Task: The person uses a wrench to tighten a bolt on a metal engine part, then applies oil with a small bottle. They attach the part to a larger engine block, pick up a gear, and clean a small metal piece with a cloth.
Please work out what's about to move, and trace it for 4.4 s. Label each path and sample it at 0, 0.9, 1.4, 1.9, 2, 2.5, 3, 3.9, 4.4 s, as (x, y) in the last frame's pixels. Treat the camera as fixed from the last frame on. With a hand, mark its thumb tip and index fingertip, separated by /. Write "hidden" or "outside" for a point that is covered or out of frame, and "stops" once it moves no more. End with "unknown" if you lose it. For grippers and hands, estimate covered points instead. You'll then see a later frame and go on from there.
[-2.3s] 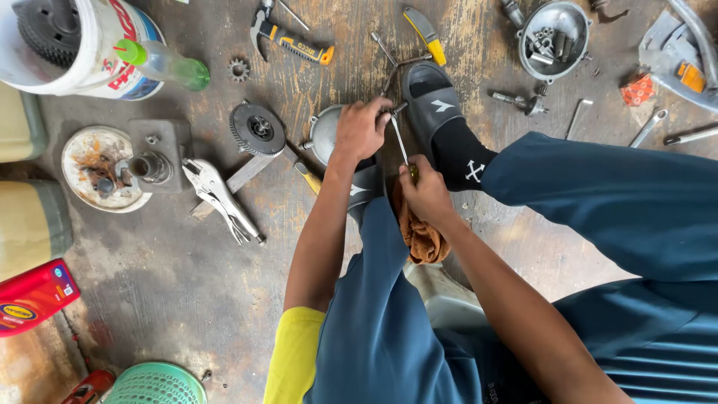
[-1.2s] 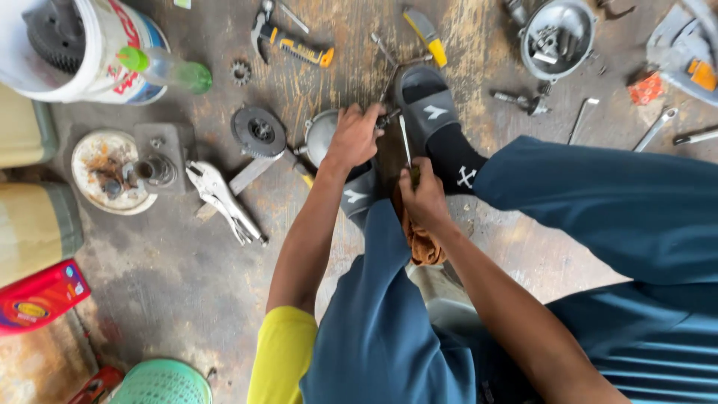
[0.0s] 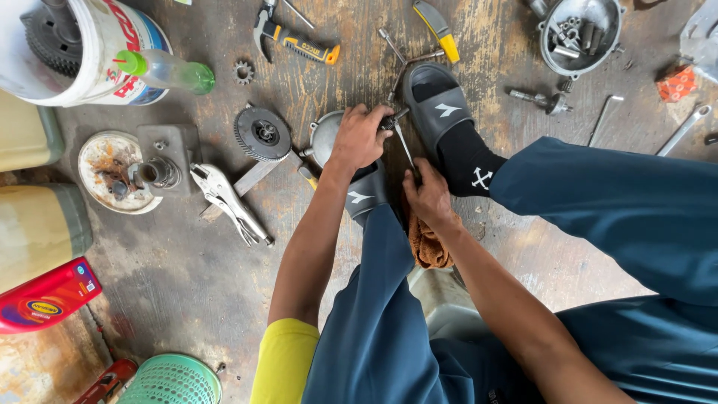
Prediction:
round metal engine cover with spring lever: (332, 136) (357, 129) (396, 260) (445, 201) (444, 188) (467, 320) (598, 362) (514, 251) (502, 246)
yellow and black flathead screwdriver: (413, 167) (422, 115) (601, 102) (620, 48) (601, 21) outside outside (696, 104) (656, 111)
left hand: (390, 132)/(388, 112) (380, 98)/(373, 72) (437, 183)/(394, 125) (485, 127)/(454, 50) (492, 112)/(446, 26) unknown
right hand: (407, 172)/(413, 160) (418, 125)/(419, 108) (607, 129)/(583, 82) (615, 68)/(612, 48) (601, 39)/(591, 18) outside outside (653, 93)/(623, 134) (604, 100)/(611, 140)

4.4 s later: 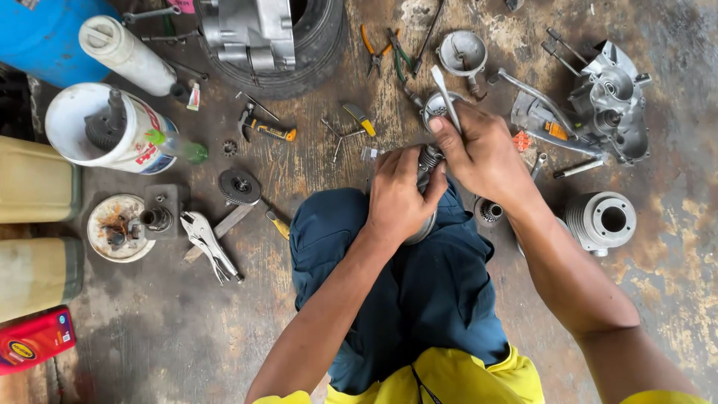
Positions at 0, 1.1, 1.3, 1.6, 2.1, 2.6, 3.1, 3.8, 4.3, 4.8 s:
yellow and black flathead screwdriver: (460, 130) (467, 123) (469, 121) (468, 122) (466, 124) (473, 129) (475, 138) (475, 149) (472, 150) (481, 154)
left hand: (442, 164)/(427, 149) (444, 159)/(432, 135) (442, 160)/(432, 138) (437, 159)/(428, 132) (440, 161)/(429, 137) (444, 164)/(434, 147) (441, 168)/(433, 153) (425, 167)/(441, 179) (427, 170)/(443, 176) (444, 193)/(446, 164)
right hand: (437, 126)/(451, 147) (447, 116)/(449, 142) (452, 115)/(450, 142) (448, 117)/(448, 143) (445, 118)/(449, 146) (457, 117)/(453, 147) (458, 128)/(453, 151) (456, 141)/(450, 157) (456, 145)/(451, 161) (465, 154)/(459, 167)

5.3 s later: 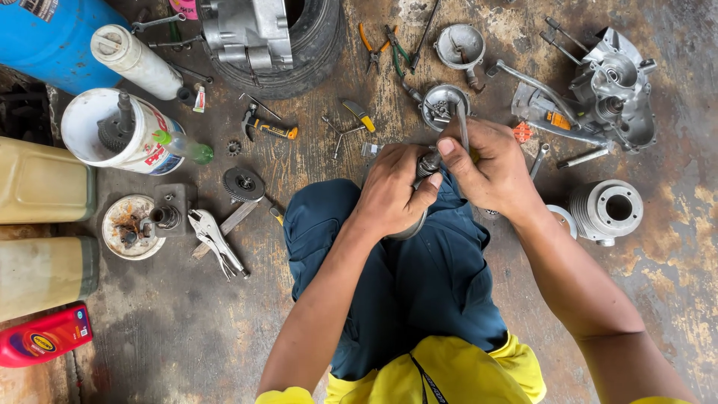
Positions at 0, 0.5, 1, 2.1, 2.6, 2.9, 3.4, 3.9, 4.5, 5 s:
round metal engine cover with spring lever: (413, 213) (412, 216) (409, 209) (315, 201) (319, 194) (320, 198) (323, 198) (376, 222) (412, 219) (415, 218)
yellow and black flathead screwdriver: (464, 144) (465, 142) (472, 113) (428, 135) (433, 136) (431, 143) (451, 153) (451, 160) (457, 168) (456, 160)
left hand: (440, 178)/(432, 156) (438, 176)/(433, 157) (432, 165)/(421, 147) (367, 155)/(342, 141) (375, 154)/(349, 139) (377, 158)/(353, 144) (394, 154)/(369, 141) (409, 180)/(380, 178) (422, 186)/(395, 172) (424, 191)/(396, 172)
right hand: (445, 139)/(445, 158) (449, 139)/(440, 151) (459, 123)/(442, 103) (418, 136)/(406, 135) (426, 138)/(411, 139) (421, 144)/(404, 140) (443, 155)/(427, 145) (446, 160)/(436, 156) (455, 176)/(444, 174) (454, 165)/(450, 161)

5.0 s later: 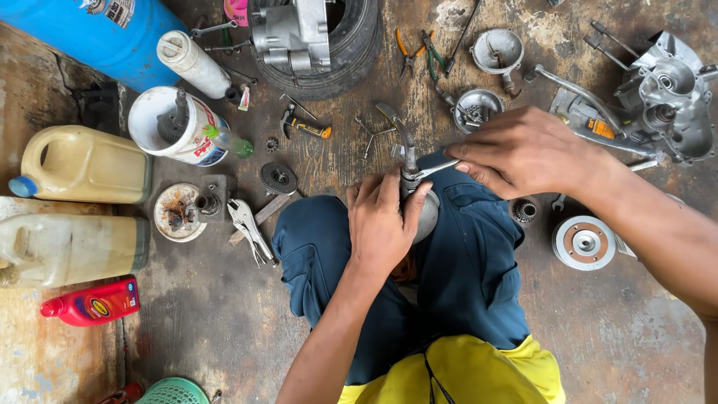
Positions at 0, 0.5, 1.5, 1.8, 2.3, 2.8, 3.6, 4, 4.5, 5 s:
round metal engine cover with spring lever: (420, 213) (411, 213) (394, 217) (393, 218) (394, 219) (396, 215) (399, 212) (399, 213) stops
yellow and black flathead screwdriver: (464, 159) (466, 163) (498, 179) (492, 188) (491, 194) (499, 180) (490, 134) (494, 152) (493, 185) (485, 222)
left hand: (429, 187)/(404, 169) (410, 192)/(394, 163) (412, 154)/(418, 151) (413, 151)/(417, 147) (409, 148)/(413, 144) (415, 151)/(417, 144) (405, 152)/(403, 141) (399, 155)/(402, 143) (398, 147)/(403, 141) (401, 147)/(405, 144)
right hand: (461, 164)/(459, 160) (467, 167)/(462, 161) (473, 181)/(473, 162) (468, 191)/(468, 168) (459, 197)/(470, 172) (500, 202)/(495, 178) (555, 96)/(549, 84) (581, 123)/(566, 120) (579, 177)/(576, 164) (544, 225)/(555, 214)

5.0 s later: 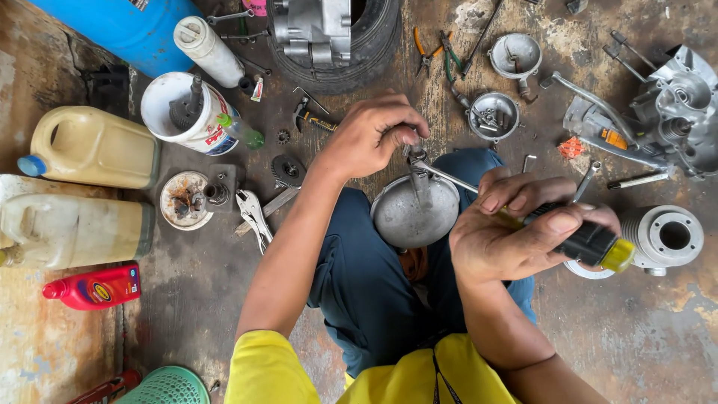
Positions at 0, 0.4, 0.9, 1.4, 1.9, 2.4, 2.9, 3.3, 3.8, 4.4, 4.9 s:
yellow and black flathead screwdriver: (507, 213) (489, 223) (481, 219) (471, 202) (467, 137) (464, 114) (487, 134) (486, 111) (496, 161) (505, 129) (462, 78)
left hand: (418, 138)/(423, 134) (414, 133)/(416, 134) (413, 128)/(418, 131) (421, 129)/(425, 127) (424, 124)/(432, 120) (418, 170)/(422, 107) (416, 169)/(429, 115) (421, 164)/(430, 119) (422, 164)/(432, 126) (419, 197)/(423, 104) (429, 162)/(376, 104)
right hand: (570, 218)/(580, 208) (523, 245)/(547, 233) (492, 236)/(527, 236) (452, 198)/(517, 196) (411, 113)/(517, 89) (427, 84)/(569, 73) (479, 93)/(552, 83) (468, 64)/(586, 43) (513, 172)/(578, 139) (529, 94)/(561, 69) (427, 87)/(451, 59)

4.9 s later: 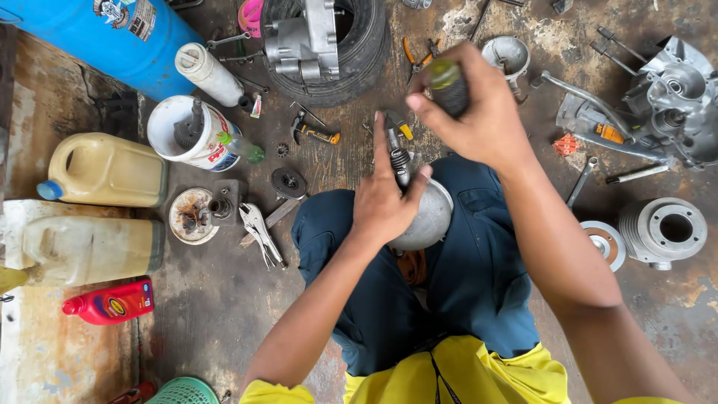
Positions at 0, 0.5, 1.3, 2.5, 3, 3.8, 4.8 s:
round metal engine cover with spring lever: (421, 213) (389, 196) (400, 200) (391, 184) (392, 189) (403, 135) (341, 81)
yellow and black flathead screwdriver: (447, 92) (436, 106) (442, 102) hidden (436, 211) stops
left hand: (424, 171)/(370, 119) (398, 171)/(388, 147) (416, 163)/(389, 149) (387, 140)/(367, 136) (395, 144)/(384, 141) (392, 123)/(400, 96) (259, 105)/(292, 45)
right hand: (413, 102)/(433, 76) (413, 134)/(406, 109) (412, 117)/(421, 100) (410, 202)/(415, 189) (425, 120)/(423, 117) (478, 57)/(461, 56) (413, 158)/(414, 143)

